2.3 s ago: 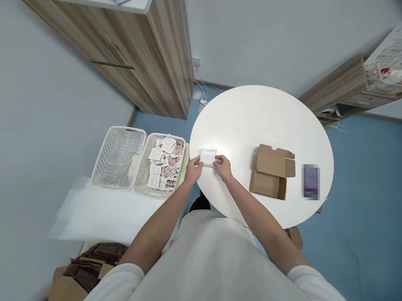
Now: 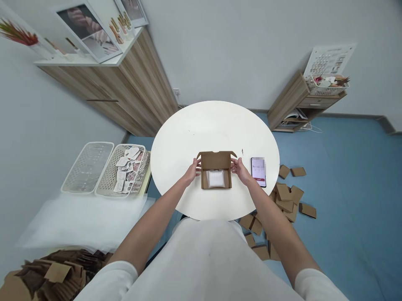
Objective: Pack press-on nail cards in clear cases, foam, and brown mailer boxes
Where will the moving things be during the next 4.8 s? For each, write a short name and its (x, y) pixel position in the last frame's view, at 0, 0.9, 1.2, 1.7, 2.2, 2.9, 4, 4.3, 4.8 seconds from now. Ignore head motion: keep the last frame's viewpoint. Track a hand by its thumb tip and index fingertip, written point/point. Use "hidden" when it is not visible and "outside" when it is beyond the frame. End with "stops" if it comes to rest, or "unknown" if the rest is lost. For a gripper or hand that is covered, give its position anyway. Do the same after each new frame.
brown cardboard mailer box: (216, 174) (214, 182) (214, 182) (214, 183) (213, 181) (212, 183) (214, 204) (246, 218) (318, 242)
left hand: (195, 158)/(203, 160) (207, 191)/(206, 184) (206, 193)/(205, 183) (208, 199)/(201, 180) (200, 182)/(197, 173) (200, 185)/(199, 176) (201, 197)/(203, 190) (234, 212)/(234, 200) (303, 235)/(304, 221)
right hand: (240, 157)/(228, 160) (223, 191)/(223, 183) (224, 192)/(224, 184) (223, 196)/(229, 179) (230, 179)/(227, 175) (226, 185)/(227, 177) (230, 211)/(229, 206) (263, 233)/(264, 226) (335, 263)/(331, 256)

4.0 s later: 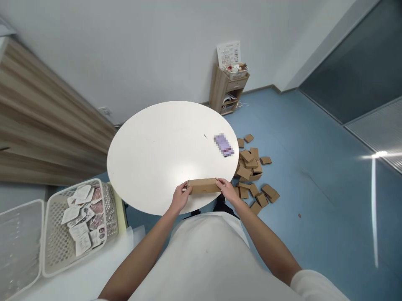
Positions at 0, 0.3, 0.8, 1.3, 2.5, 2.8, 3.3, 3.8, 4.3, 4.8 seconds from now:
brown cardboard mailer box: (203, 186) (231, 180) (275, 168) (285, 154) hidden hidden hidden hidden hidden hidden
press-on nail card: hidden hidden hidden hidden hidden hidden hidden (85, 245) (67, 239) (46, 232)
left hand: (190, 187)/(188, 182) (221, 180)/(217, 173) (267, 169)/(264, 161) (274, 160)/(268, 153) (166, 218)/(163, 211) (148, 235)/(144, 229) (110, 263)/(104, 257) (87, 257)/(80, 249) (95, 240)/(92, 233) (58, 242)/(50, 244)
right hand: (218, 182)/(216, 180) (246, 181)/(244, 178) (287, 173)/(284, 172) (293, 166)/(295, 167) (186, 199)/(185, 197) (162, 202)/(163, 201) (118, 223)/(120, 221) (101, 227)/(91, 230) (103, 223)/(100, 228) (58, 223)/(65, 217)

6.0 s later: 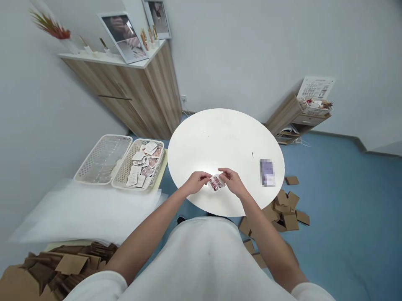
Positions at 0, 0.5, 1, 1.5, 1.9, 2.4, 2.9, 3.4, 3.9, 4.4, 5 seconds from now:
press-on nail card: (217, 181) (229, 173) (216, 171) (195, 171) (184, 174) (182, 173) (181, 173) (180, 163) stops
left hand: (211, 179)/(214, 179) (222, 176)/(220, 176) (210, 168)/(209, 168) (192, 174)/(190, 161) (179, 181)/(182, 168) (177, 178)/(180, 167) (176, 185)/(178, 177) (174, 175)/(176, 166) (174, 175)/(175, 166) (176, 182)/(174, 171) (184, 207)/(183, 199)
right hand: (221, 176)/(218, 171) (236, 172)/(234, 172) (223, 181)/(223, 166) (199, 180)/(198, 170) (187, 182)/(186, 173) (184, 180)/(183, 172) (179, 186)/(181, 178) (177, 176)/(179, 169) (176, 176)/(179, 168) (184, 183)/(186, 174) (206, 204)/(201, 194)

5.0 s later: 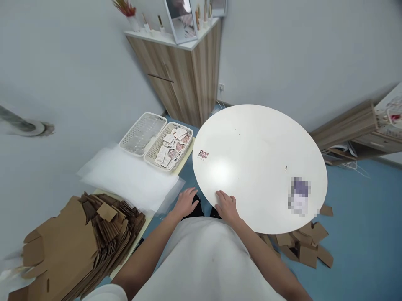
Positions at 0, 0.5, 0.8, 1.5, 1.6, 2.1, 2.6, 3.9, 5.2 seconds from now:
clear hinged plastic case: hidden hidden hidden hidden hidden hidden hidden (185, 190) (254, 192)
left hand: (198, 200)/(199, 191) (170, 203)/(172, 193) (155, 201)/(159, 191) (143, 170)/(143, 163) (140, 163)/(140, 158) (134, 155)/(135, 148) (136, 156)/(137, 148) (176, 185)/(182, 183) (250, 191)/(250, 189)
right hand: (219, 205)/(217, 192) (191, 199)/(186, 195) (174, 195)/(171, 190) (153, 166)/(152, 164) (150, 159)/(150, 157) (141, 154)/(142, 151) (141, 154)/(147, 155) (196, 189)/(193, 185) (259, 201)/(264, 192)

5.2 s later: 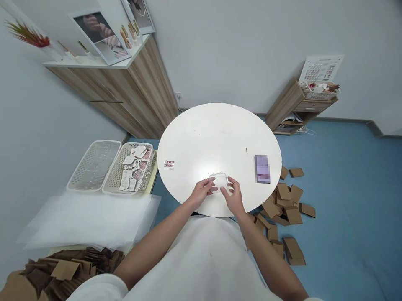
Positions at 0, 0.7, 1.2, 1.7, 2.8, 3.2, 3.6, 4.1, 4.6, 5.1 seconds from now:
left hand: (213, 182)/(216, 180) (205, 185)/(202, 167) (204, 192)/(208, 172) (207, 193)/(210, 173) (211, 189)/(211, 174) (214, 195)/(214, 189) (214, 198)/(213, 191) (213, 194)/(211, 187) (212, 193)/(210, 186) (212, 192)/(214, 188)
right hand: (223, 188)/(228, 178) (220, 185)/(223, 180) (217, 187)/(220, 182) (216, 193)/(218, 176) (221, 192)/(223, 176) (229, 182)/(226, 182) (228, 179)/(222, 182) (222, 198)/(225, 188) (219, 197)/(223, 188) (220, 193)/(221, 187)

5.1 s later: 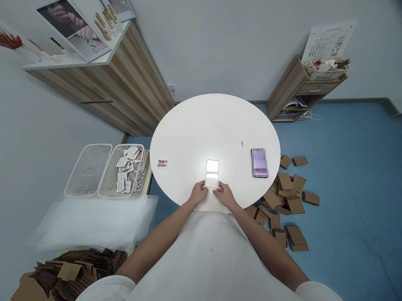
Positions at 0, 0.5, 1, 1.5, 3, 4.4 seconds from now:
press-on nail card: (162, 163) (162, 163) (162, 163) (162, 163) (167, 167) (213, 175)
left hand: (207, 190)/(209, 186) (208, 185)/(210, 179) (207, 186)/(205, 177) (186, 190)/(188, 183) (164, 173)/(165, 161) (209, 183)/(209, 169)
right hand: (215, 191)/(216, 184) (213, 186)/(216, 178) (213, 186)/(219, 176) (210, 191)/(212, 181) (171, 174)/(173, 160) (216, 183)/(217, 170)

